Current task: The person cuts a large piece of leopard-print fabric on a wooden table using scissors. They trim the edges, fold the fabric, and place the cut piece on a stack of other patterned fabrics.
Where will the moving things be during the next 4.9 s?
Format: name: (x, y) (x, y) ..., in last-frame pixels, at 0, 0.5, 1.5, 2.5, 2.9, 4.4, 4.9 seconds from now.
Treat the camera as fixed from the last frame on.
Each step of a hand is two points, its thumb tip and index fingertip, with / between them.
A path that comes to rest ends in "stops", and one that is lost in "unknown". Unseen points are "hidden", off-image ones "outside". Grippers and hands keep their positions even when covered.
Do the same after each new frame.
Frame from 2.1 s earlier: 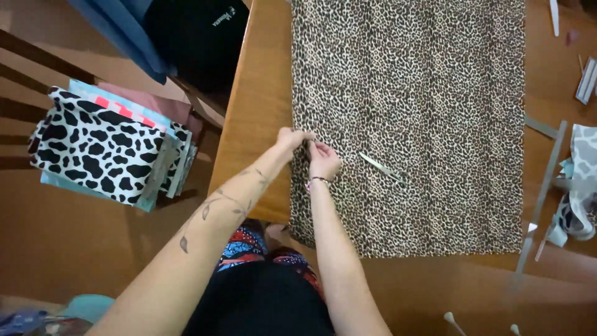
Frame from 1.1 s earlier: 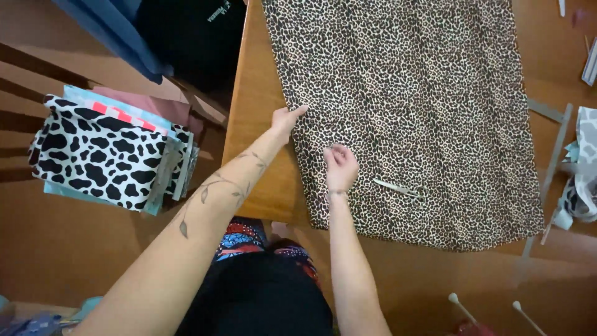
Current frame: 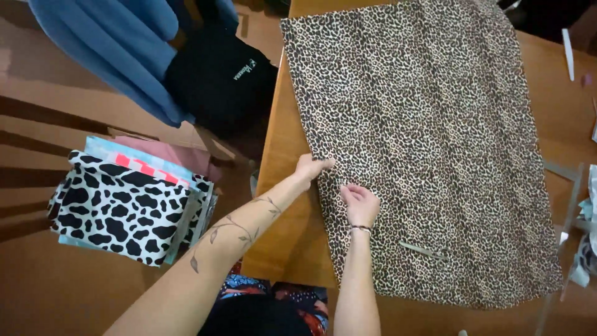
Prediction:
large leopard-print fabric: (424, 154) (421, 138) (422, 123) (436, 123) (436, 127) (427, 158) (427, 158)
left hand: (336, 161)/(325, 159) (321, 91)/(311, 98) (314, 62)/(308, 68) (331, 43)/(322, 56) (335, 54)/(325, 62) (370, 204)/(366, 212) (456, 248)/(455, 252)
right hand: (340, 186)/(348, 183) (327, 104)/(334, 103) (331, 102)/(338, 99) (331, 51)/(337, 52) (336, 59)/(341, 60) (380, 225)/(384, 222) (470, 259)/(469, 257)

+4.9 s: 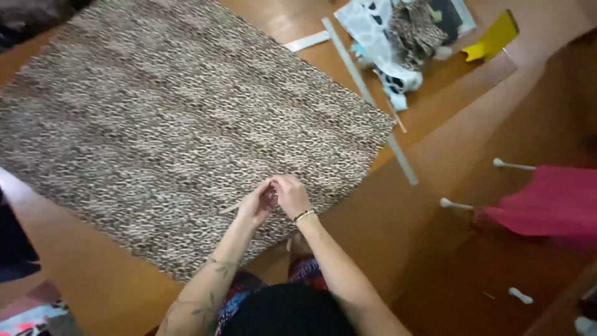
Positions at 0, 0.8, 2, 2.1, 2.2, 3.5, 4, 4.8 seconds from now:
large leopard-print fabric: (182, 126) (182, 126) (182, 126) (182, 126) (182, 126) (182, 126) (182, 126) (218, 163)
metal scissors: (233, 207) (233, 207) (233, 207) (233, 207) (233, 207) hidden (348, 95) (358, 113)
left hand: (269, 182)/(274, 184) (306, 182)/(301, 180) (302, 182)/(300, 178) (298, 183)/(296, 179) (288, 188)/(286, 179) (294, 173)/(295, 166) (280, 202)/(256, 181) (241, 251)/(230, 241)
right hand: (272, 185)/(270, 183) (379, 46)/(383, 46) (373, 49)/(373, 49) (374, 49)/(372, 48) (373, 49)/(370, 46) (302, 179)/(286, 156) (351, 109)/(353, 100) (268, 259)/(254, 260)

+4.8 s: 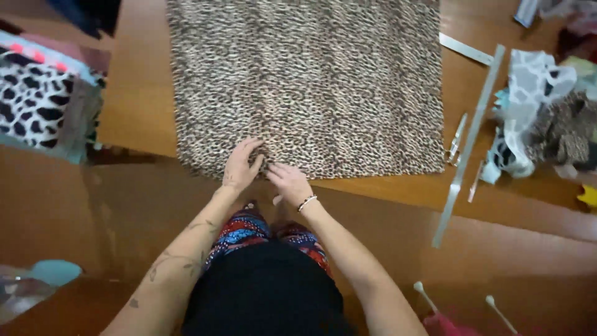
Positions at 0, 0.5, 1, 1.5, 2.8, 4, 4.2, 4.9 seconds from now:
large leopard-print fabric: (306, 75) (304, 67) (297, 66) (296, 75) (304, 57) (283, 76) (283, 75) (263, 42)
left hand: (262, 156)/(263, 142) (196, 176)/(176, 173) (184, 168)/(187, 163) (236, 175)/(255, 180) (183, 156)/(171, 156) (165, 183)/(130, 171) (193, 173)/(173, 151) (257, 160)/(261, 141)
right hand: (276, 183)/(267, 172) (274, 172)/(270, 168) (302, 166)/(299, 167) (278, 177)/(274, 172) (396, 166)/(409, 173) (393, 210)/(394, 214) (400, 201)/(397, 206) (239, 136)/(240, 121)

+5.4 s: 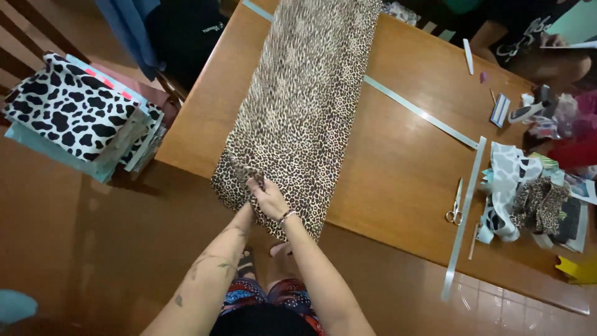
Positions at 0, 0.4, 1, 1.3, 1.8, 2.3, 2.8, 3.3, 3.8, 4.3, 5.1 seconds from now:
large leopard-print fabric: (300, 103) (300, 115) (305, 107) (301, 109) (302, 103) (305, 105) (311, 99) (357, 21) (306, 129) (303, 138) (304, 137)
left hand: (248, 189)/(238, 184) (237, 152)/(236, 154) (222, 141)/(222, 144) (225, 138)/(224, 141) (230, 124)/(218, 127) (252, 108)/(250, 111) (264, 71)/(262, 73) outside (279, 66)/(253, 43) (261, 115)/(254, 119) (262, 117)/(256, 116)
right hand: (262, 181)/(257, 185) (275, 186)/(273, 184) (323, 190)/(333, 184) (327, 172)/(332, 174) (324, 152)/(330, 153) (340, 146)/(345, 150) (366, 121)/(366, 125) (436, 68)/(498, 24) (361, 109)/(385, 103) (355, 148)/(360, 153) (330, 167)/(341, 172)

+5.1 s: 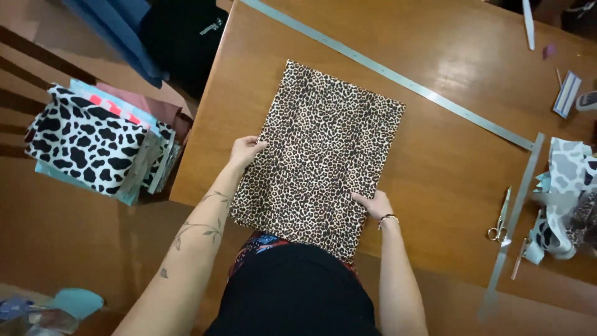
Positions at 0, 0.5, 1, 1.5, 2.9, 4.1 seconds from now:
large leopard-print fabric: (317, 159) (316, 161) (313, 155) (292, 177) (61, 136) (46, 131)
stack of folded cow-print and patterned fabrics: (89, 142) (89, 142) (89, 142) (89, 142) (89, 142) (70, 117)
left hand: (270, 143)/(263, 139) (272, 139)/(267, 144) (229, 102)/(220, 120) (230, 149)/(233, 155) (42, 161)/(45, 177) (72, 157)/(101, 176)
right hand: (348, 192)/(361, 192) (363, 180)/(363, 184) (381, 205)/(390, 188) (354, 170)/(363, 165) (124, 151)/(133, 150) (84, 133)/(118, 120)

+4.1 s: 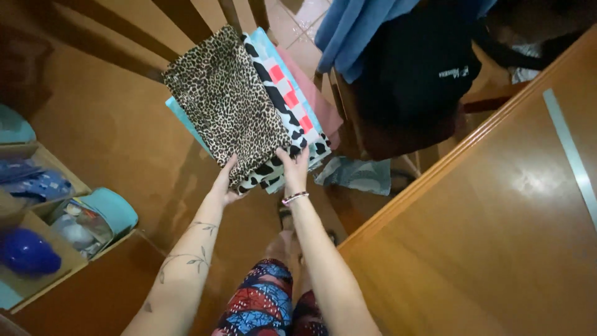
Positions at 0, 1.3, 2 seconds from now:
large leopard-print fabric: (227, 107) (215, 99) (236, 104)
stack of folded cow-print and patterned fabrics: (275, 126) (273, 108) (285, 112)
left hand: (238, 151)/(242, 169) (228, 138)/(239, 148) (240, 142)/(228, 159)
right hand: (275, 146)/(305, 137) (298, 148)/(297, 137) (313, 149)/(315, 141)

